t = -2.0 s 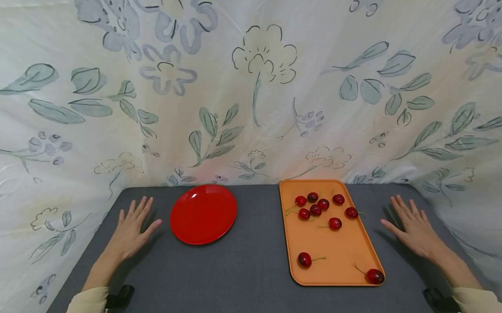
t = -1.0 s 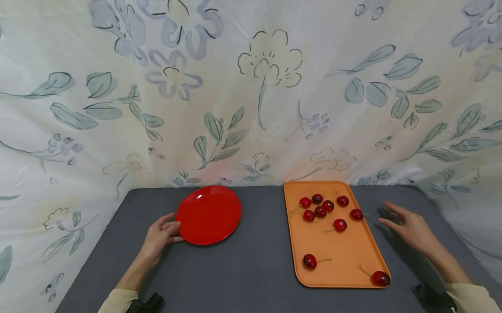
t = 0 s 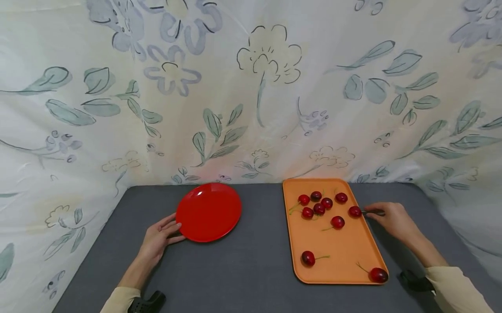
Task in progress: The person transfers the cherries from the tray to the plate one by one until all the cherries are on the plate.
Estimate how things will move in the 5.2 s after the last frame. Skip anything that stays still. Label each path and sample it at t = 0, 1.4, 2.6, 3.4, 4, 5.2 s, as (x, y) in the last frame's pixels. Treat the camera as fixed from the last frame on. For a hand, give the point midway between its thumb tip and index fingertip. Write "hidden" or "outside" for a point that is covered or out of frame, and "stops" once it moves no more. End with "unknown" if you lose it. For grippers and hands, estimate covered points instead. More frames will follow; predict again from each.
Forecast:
red cherry with stem: (355, 212) (314, 173) (259, 174) (223, 185) (209, 195) (199, 200)
right hand: (367, 214) (328, 180) (269, 181) (232, 190) (217, 199) (208, 201)

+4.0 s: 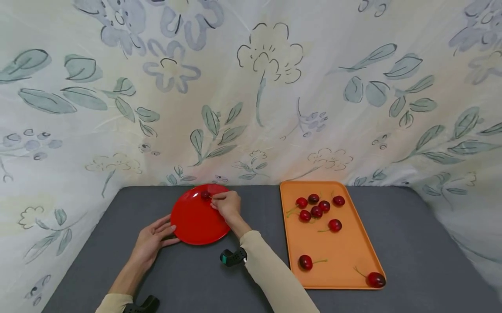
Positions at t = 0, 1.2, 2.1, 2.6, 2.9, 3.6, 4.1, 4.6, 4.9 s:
red cherry with stem: (206, 195) (194, 200) stops
right hand: (213, 199) (204, 201) (225, 220) (298, 216) (319, 238) (318, 265) (319, 268) (324, 273) (323, 266)

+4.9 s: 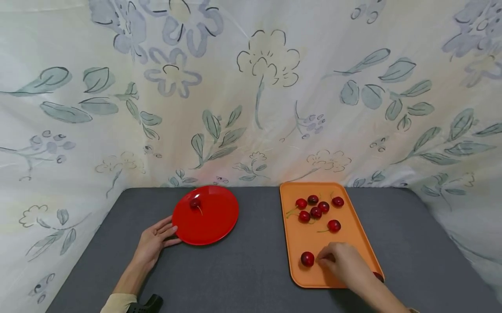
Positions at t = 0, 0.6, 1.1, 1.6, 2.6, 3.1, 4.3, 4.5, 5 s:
red cherry with stem: (307, 259) (296, 232) (284, 202) (262, 180) (216, 188) (203, 196) stops
right hand: (321, 265) (308, 243) (295, 216) (270, 195) (222, 199) (210, 202) (212, 201) (217, 195) (243, 183)

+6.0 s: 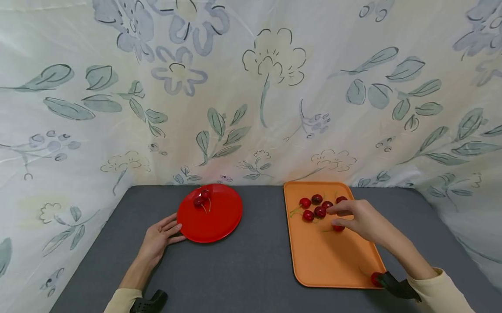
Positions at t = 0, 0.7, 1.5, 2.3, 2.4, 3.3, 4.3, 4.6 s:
red cherry with stem: (377, 279) (377, 279) (375, 278) (350, 257) (344, 254) (308, 222) (254, 201) (236, 196)
right hand: (331, 219) (345, 257) (353, 266) (341, 246) (340, 243) (326, 211) (273, 188) (254, 185)

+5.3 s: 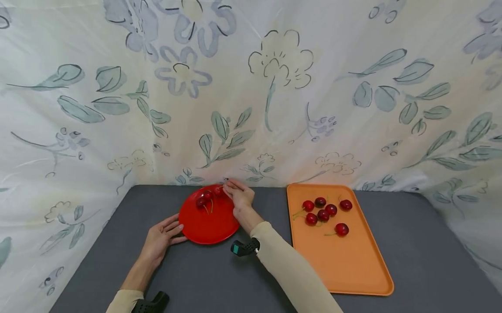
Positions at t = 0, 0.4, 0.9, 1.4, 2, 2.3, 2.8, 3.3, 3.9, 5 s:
right hand: (229, 183) (228, 185) (222, 196) (217, 202) (221, 198) (233, 191) (276, 183) (321, 183) (344, 193) (348, 205)

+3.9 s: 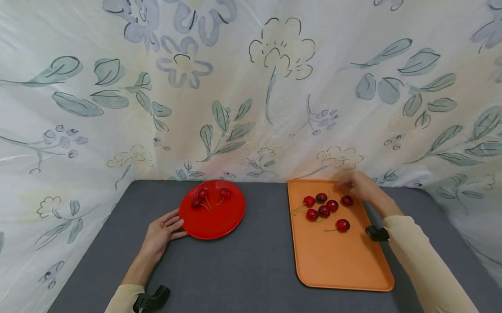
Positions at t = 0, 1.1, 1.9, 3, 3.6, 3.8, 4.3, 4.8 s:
red cherry with stem: (347, 201) (343, 204) (342, 178) (296, 173) (265, 183) (257, 184) (245, 189) (233, 192)
right hand: (346, 189) (349, 201) (349, 188) (303, 183) (274, 192) (266, 193) (250, 196) (235, 198)

